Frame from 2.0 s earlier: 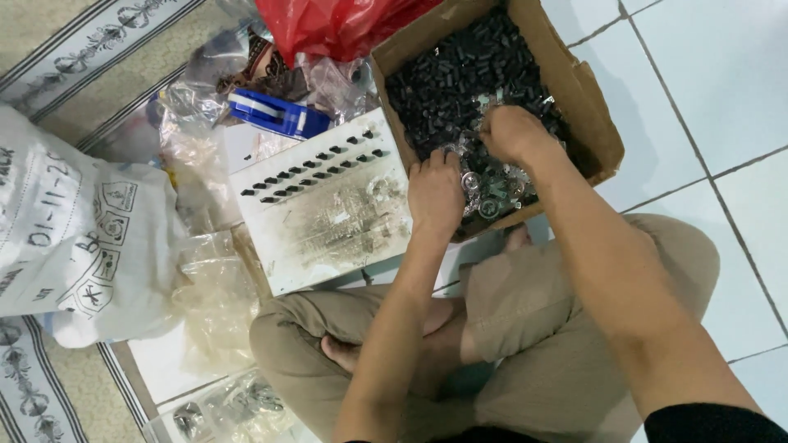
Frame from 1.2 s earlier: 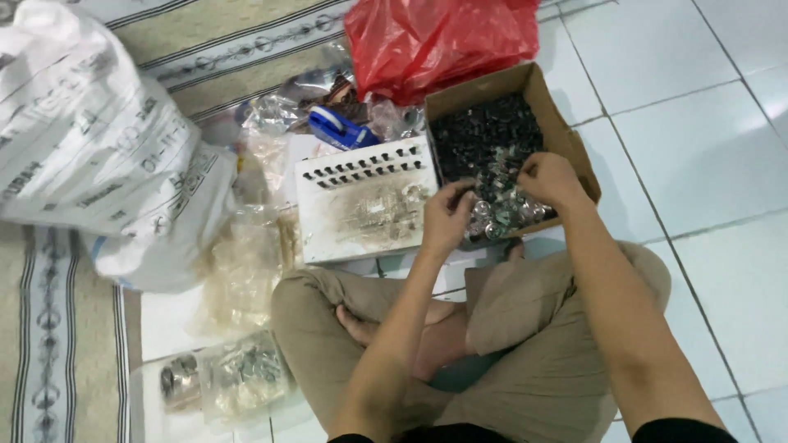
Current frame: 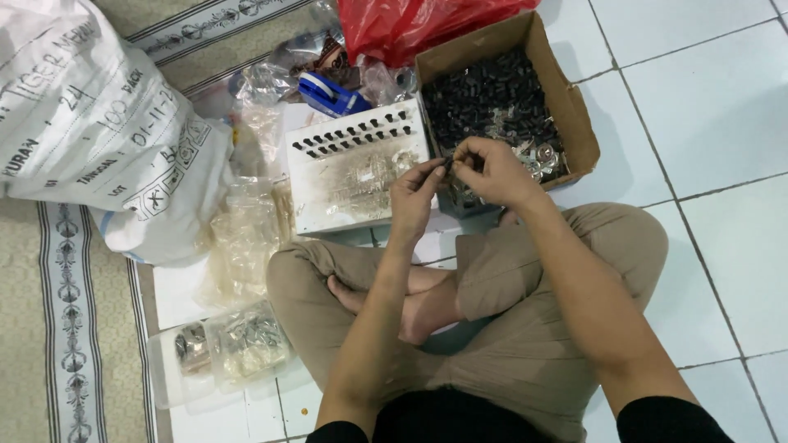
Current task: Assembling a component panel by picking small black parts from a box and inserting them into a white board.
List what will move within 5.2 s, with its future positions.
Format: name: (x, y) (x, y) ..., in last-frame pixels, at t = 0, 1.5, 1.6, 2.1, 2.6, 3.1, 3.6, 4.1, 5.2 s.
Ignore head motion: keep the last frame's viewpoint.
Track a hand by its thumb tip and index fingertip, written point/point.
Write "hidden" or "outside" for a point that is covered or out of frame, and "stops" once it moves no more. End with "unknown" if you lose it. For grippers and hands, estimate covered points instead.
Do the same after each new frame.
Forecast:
small black plastic part: (447, 161) (452, 166) (452, 168) (448, 169) (448, 167) (442, 173) (346, 159) (288, 151) (305, 160)
left hand: (441, 169)/(442, 160) (446, 174)/(448, 162) (447, 176)/(450, 166) (442, 173)/(442, 163) (433, 171)/(436, 165) (436, 179)/(439, 173) (338, 169)/(335, 155) (285, 179)/(269, 159) (301, 170)/(271, 155)
right hand: (458, 169)/(456, 167) (454, 173)/(466, 175) (454, 175)/(463, 181) (458, 172)/(457, 174) (455, 174)/(451, 175) (453, 180)/(446, 183) (352, 160)/(351, 153) (286, 151)/(284, 146) (316, 146)/(308, 132)

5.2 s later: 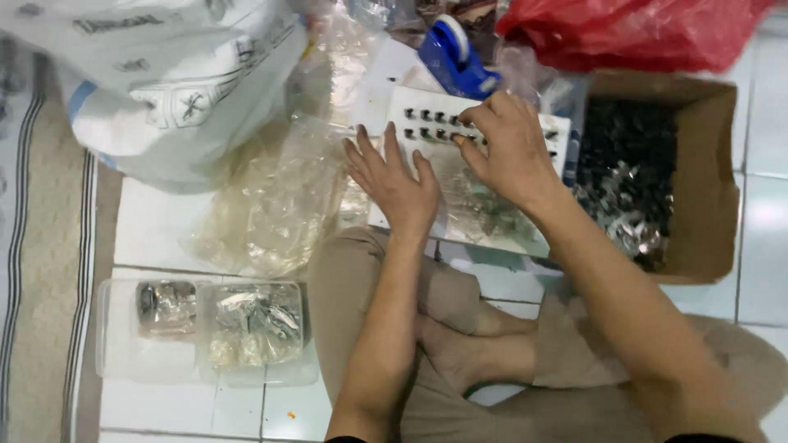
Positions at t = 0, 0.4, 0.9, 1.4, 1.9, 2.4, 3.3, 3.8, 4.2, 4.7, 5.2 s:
left hand: (419, 158)/(392, 125) (594, 210)/(609, 185) (608, 172)/(616, 165) (617, 176)/(613, 175) (625, 181)/(620, 179) (603, 188)/(598, 181) (606, 179)/(595, 177) (596, 175)/(595, 174) (611, 204)/(612, 183) (600, 216)/(595, 202) (595, 226)/(585, 218)
right hand: (460, 142)/(462, 123) (667, 208)/(673, 193) (632, 203)/(627, 195) (649, 202)/(645, 194) (645, 201)/(640, 191) (613, 199)/(606, 192) (613, 194)/(608, 196) (617, 192)/(611, 189) (637, 193)/(631, 184) (629, 195)/(622, 185) (629, 190)/(620, 180)

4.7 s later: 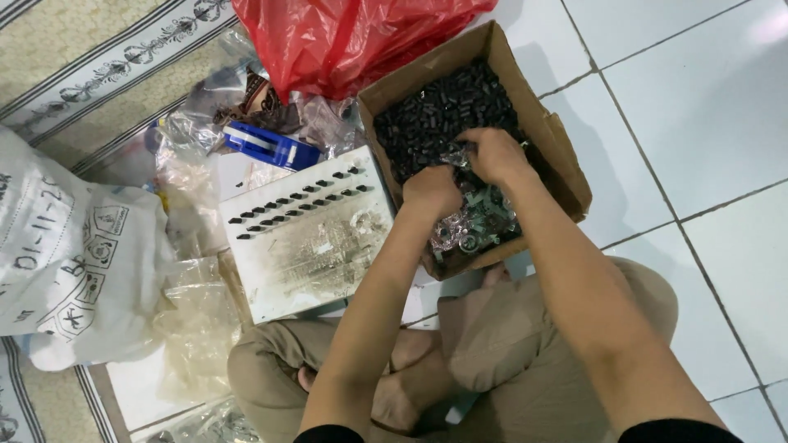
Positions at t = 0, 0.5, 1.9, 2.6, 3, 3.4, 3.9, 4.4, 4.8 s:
small black plastic part: hidden hidden hidden hidden (375, 250) (368, 263) (370, 264) (357, 247) (363, 212)
left hand: (449, 195)/(449, 177) (453, 205)/(452, 194) (446, 213)/(447, 224) (419, 186)/(420, 172) (366, 261)/(366, 247) (359, 278)/(356, 264) (366, 280)/(360, 268) (357, 261)/(353, 248) (353, 263)/(336, 229)
right hand: (477, 153)/(472, 143) (466, 153)/(460, 144) (450, 168)/(450, 161) (454, 136)/(454, 131) (400, 231)/(397, 225) (374, 272)/(371, 267) (375, 272)/(372, 270) (359, 265)/(355, 254) (362, 223)/(356, 217)

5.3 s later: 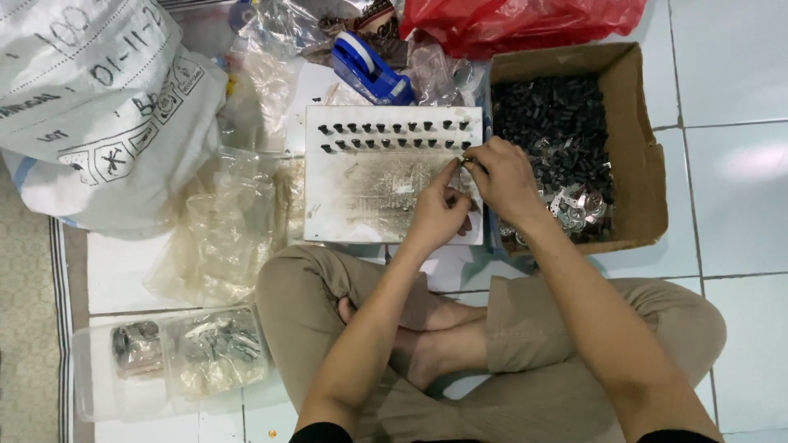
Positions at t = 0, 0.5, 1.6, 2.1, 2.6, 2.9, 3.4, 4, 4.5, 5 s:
small black plastic part: hidden hidden hidden hidden hidden hidden hidden hidden (476, 186) (456, 193)
left hand: (463, 200)/(455, 164) (466, 200)/(457, 165) (553, 167)/(558, 160) (563, 130)/(582, 110) (551, 140)/(548, 142) (561, 146)/(562, 139) (557, 155)/(557, 152) (561, 166)/(559, 162) (430, 200)/(438, 194) (444, 200)/(446, 191)
right hand: (467, 164)/(466, 157) (469, 164)/(465, 153) (594, 176)/(589, 166) (614, 152)/(617, 128) (607, 151)/(607, 132) (575, 149)/(572, 146) (565, 156)/(564, 155) (574, 149)/(578, 147) (483, 195)/(483, 193) (461, 203)/(461, 202)

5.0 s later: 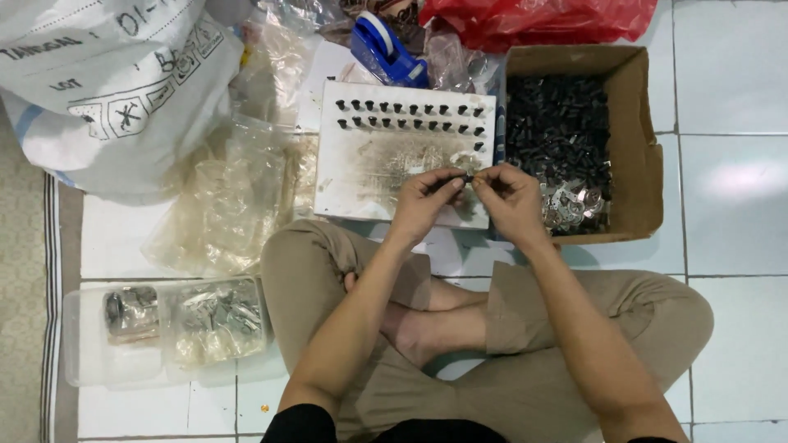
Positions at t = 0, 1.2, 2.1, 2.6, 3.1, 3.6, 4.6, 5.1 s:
small black plastic part: (469, 177) (474, 176) (466, 142) (468, 145) (471, 153) stops
left hand: (460, 182)/(461, 173) (467, 181)/(472, 171) (469, 195)/(456, 150) (472, 196)/(457, 150) (478, 192)/(456, 137) (545, 188)/(557, 171) (527, 145)/(528, 141) (558, 158)/(555, 156)
right hand: (476, 186)/(476, 185) (477, 189)/(477, 178) (470, 148)/(470, 144) (472, 153)/(472, 143) (562, 130)/(570, 116) (574, 168)/(579, 159) (567, 176)/(568, 171) (573, 165)/(563, 160)

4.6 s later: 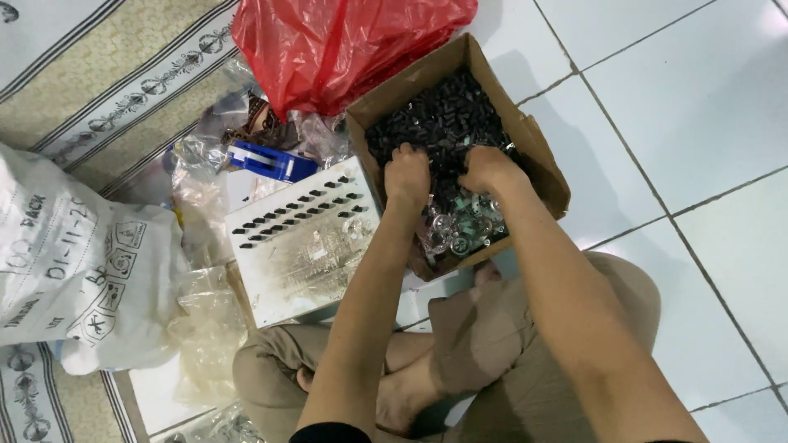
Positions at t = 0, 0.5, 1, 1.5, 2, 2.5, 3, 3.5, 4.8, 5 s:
small black plastic part: hidden hidden hidden hidden hidden hidden hidden hidden (386, 257) (379, 278)
left hand: (413, 168)/(413, 163) (440, 169)/(441, 166) (426, 192)/(430, 195) (425, 187)/(429, 184) (425, 190)/(429, 184) (440, 189)/(445, 183) (431, 185)/(435, 178) (432, 183)/(434, 177) (363, 276)/(365, 263) (363, 294)/(362, 282)
right hand: (461, 178)/(469, 168) (458, 168)/(452, 164) (449, 157)/(452, 153) (448, 157)/(440, 147) (454, 154)/(455, 156) (471, 163)/(470, 162) (453, 150)/(450, 152) (449, 155)/(448, 148) (393, 260)/(390, 257) (386, 279)/(384, 276)

